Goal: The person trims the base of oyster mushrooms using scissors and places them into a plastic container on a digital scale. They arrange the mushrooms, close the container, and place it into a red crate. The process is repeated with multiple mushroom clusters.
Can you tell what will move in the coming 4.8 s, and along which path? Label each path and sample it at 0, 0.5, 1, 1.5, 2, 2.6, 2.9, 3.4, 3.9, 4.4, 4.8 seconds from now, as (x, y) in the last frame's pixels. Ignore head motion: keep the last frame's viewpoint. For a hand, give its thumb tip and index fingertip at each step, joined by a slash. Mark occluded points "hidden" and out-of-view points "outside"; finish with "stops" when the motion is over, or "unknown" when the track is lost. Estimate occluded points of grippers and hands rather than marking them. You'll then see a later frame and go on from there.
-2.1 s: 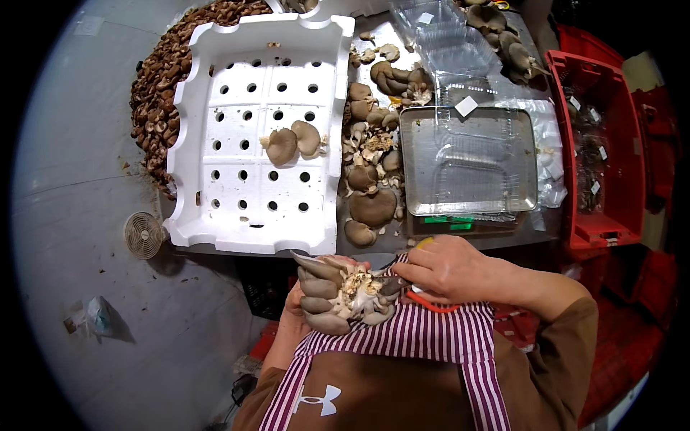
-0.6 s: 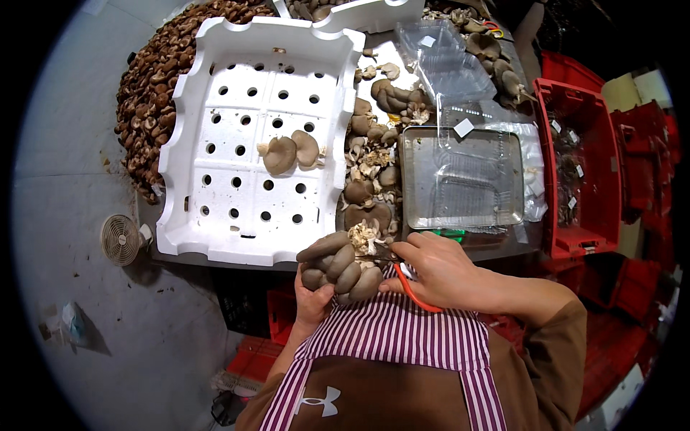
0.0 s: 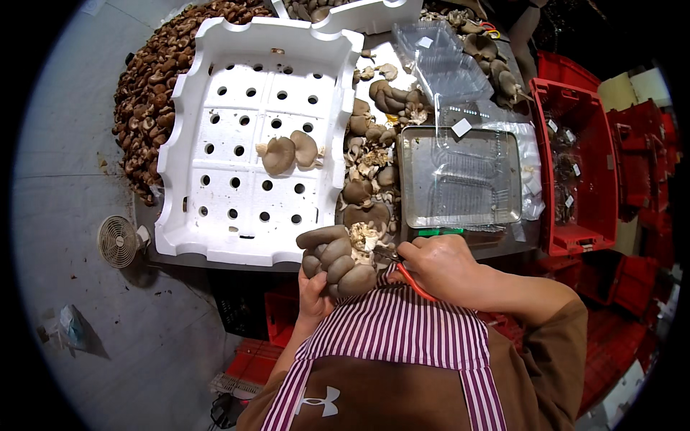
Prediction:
large oyster mushroom cluster: (343, 259) (363, 263) (365, 267) (362, 287) (365, 291) (360, 298) (358, 294) (362, 281) (357, 230) stops
scissors with orange and yellow handles: (400, 266) (422, 274) (443, 260) (435, 267) (434, 267) (416, 279) (415, 272) (411, 260) (405, 218) (399, 214) (399, 206)
left hand: (326, 274)/(325, 242) (334, 264)/(343, 242) (347, 242)/(340, 228) (345, 263)/(319, 251) (350, 261)/(328, 250) (346, 271)/(361, 269) (345, 271)/(358, 269) (355, 247)/(333, 237) (355, 219)/(349, 195) (349, 218)/(334, 196) (351, 218)/(346, 190)
right hand: (393, 276)/(415, 258) (416, 290)/(441, 270) (449, 268)/(450, 245) (446, 266)/(436, 253) (446, 263)/(436, 253) (423, 279)/(405, 266) (424, 276)/(410, 263) (417, 259)/(408, 249) (410, 219)/(403, 208) (403, 212)/(397, 202) (400, 205)/(392, 194)

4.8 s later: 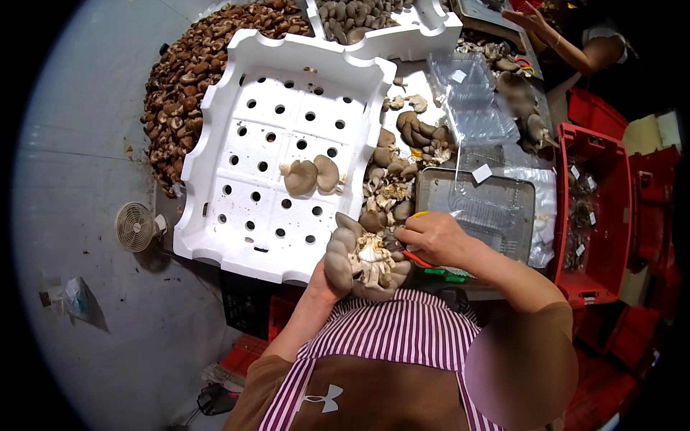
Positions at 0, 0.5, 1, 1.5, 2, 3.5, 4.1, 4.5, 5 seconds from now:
large oyster mushroom cluster: (364, 259) (364, 254) (358, 243) (376, 234) (388, 248) (350, 257) (353, 246) (390, 249) (404, 250)
scissors with orange and yellow handles: (408, 248) (408, 241) (507, 236) (526, 270) (519, 277) stops
left hand: (362, 249)/(361, 222) (348, 235)/(337, 212) (328, 218)/(324, 202) (332, 220)/(362, 217) (342, 242)/(371, 232) (324, 267)/(340, 240) (350, 260)/(340, 223) (368, 278)/(357, 228) (351, 276)/(352, 253)
right hand: (409, 246)/(402, 235) (398, 246)/(398, 232) (485, 224)/(491, 214) (523, 264)/(531, 262) (444, 262)/(444, 247) (377, 257)/(380, 248) (390, 228)/(373, 206) (444, 210)/(398, 212) (438, 222)/(398, 219)

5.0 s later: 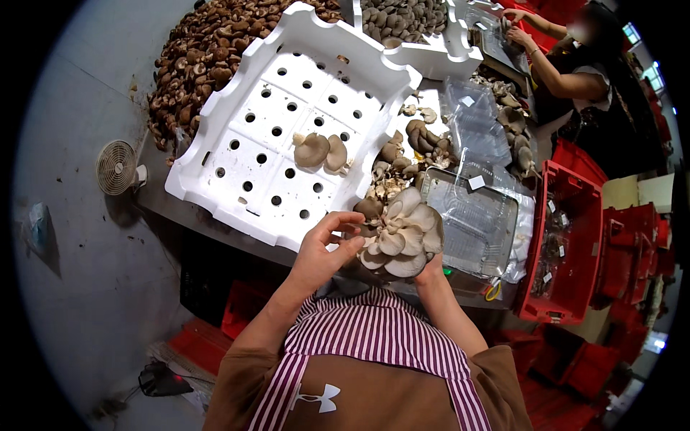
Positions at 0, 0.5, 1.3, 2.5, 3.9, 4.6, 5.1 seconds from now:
large oyster mushroom cluster: (402, 234) (404, 237) (388, 260) (386, 257) (406, 242) (406, 230) (401, 230)
left hand: (360, 242)/(363, 220) (371, 244)/(377, 220) (376, 252)/(372, 230) (370, 245)/(366, 237) (371, 230)/(374, 225) (381, 231)/(382, 216) (374, 224)/(373, 217)
right hand: (437, 213)/(402, 203) (445, 216)/(407, 208) (426, 227)/(389, 231) (416, 227)/(388, 230) (400, 246)/(404, 230) (427, 219)/(407, 209) (425, 217)/(400, 209)

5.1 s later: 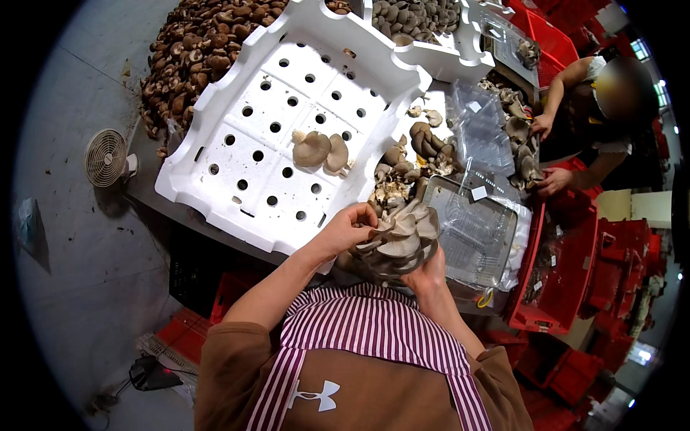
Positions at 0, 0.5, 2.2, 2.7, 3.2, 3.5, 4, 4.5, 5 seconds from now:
large oyster mushroom cluster: (401, 239) (405, 239) (470, 255) (468, 258) (467, 256) (463, 254) (454, 250) (452, 250) (463, 247)
left hand: (375, 233)/(374, 225) (378, 232)/(378, 222) (386, 271)/(387, 270) (388, 229)/(388, 218) (425, 263)/(424, 250) (440, 288)/(444, 280) (434, 274)/(439, 273) (444, 275)/(444, 262) (451, 277)/(442, 258)
right hand: (426, 226)/(402, 217) (429, 224)/(407, 214) (462, 230)/(459, 221) (481, 230)/(477, 217) (483, 233)/(478, 218) (475, 235)/(474, 216) (451, 237)/(446, 220) (452, 220)/(435, 223) (466, 221)/(450, 229)

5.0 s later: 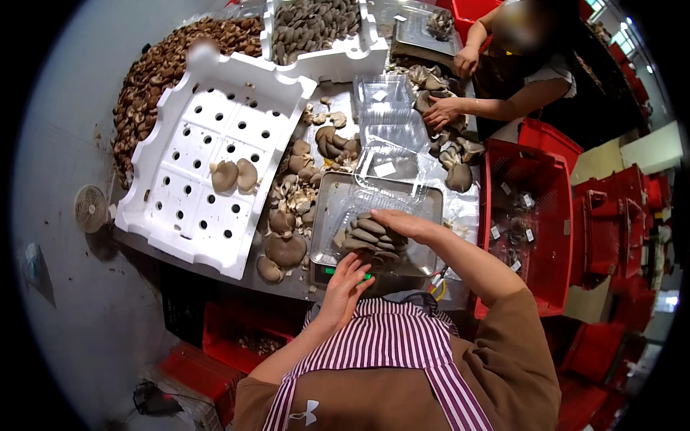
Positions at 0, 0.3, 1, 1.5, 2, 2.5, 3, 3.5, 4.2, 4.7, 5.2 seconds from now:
large oyster mushroom cluster: (373, 238) (376, 233) (375, 234) (381, 233) (373, 232) (373, 232) (373, 232) (371, 229) (373, 218) (378, 221) (378, 221)
left hand: (358, 271)/(356, 254) (355, 272)/(357, 258) (357, 265)/(351, 246) (371, 246)/(372, 226) (361, 268)/(366, 256) (355, 270)/(351, 253) (361, 259)/(357, 249) (360, 240)/(368, 242) (362, 233)/(373, 228) (351, 250)/(358, 246) (349, 255)/(352, 250)
right hand: (371, 211)/(367, 223) (401, 212)/(398, 206) (449, 171)/(423, 176) (447, 176)/(418, 185) (415, 202)/(401, 209) (434, 188)/(416, 190) (449, 205)/(436, 203) (392, 215)/(391, 204) (392, 228)/(389, 211) (440, 190)/(442, 185) (450, 176)/(427, 184)

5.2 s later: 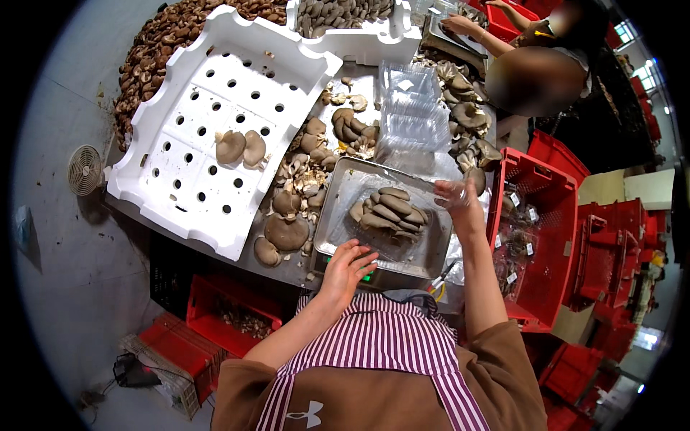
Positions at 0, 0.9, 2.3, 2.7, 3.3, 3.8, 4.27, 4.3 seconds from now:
large oyster mushroom cluster: (389, 214) (387, 216) (387, 221) (376, 230) (389, 230) (395, 225) stops
clear plastic clamshell container with label: (392, 210) (381, 221) (384, 222) (374, 230) (387, 232) (394, 223) stops
left hand: (355, 247)/(358, 242) (332, 238)/(356, 244) (332, 227)/(335, 227) (321, 236)/(324, 232) (333, 228)/(335, 222) (330, 146)/(326, 143) (323, 155)/(313, 146) (322, 155)/(313, 146)
right hand: (469, 181)/(444, 184) (402, 219)/(400, 194) (406, 253)/(432, 223) (391, 272)/(398, 265) (391, 279)/(398, 277) (405, 287)/(399, 287) (411, 258)/(402, 256) (411, 257)/(402, 255)

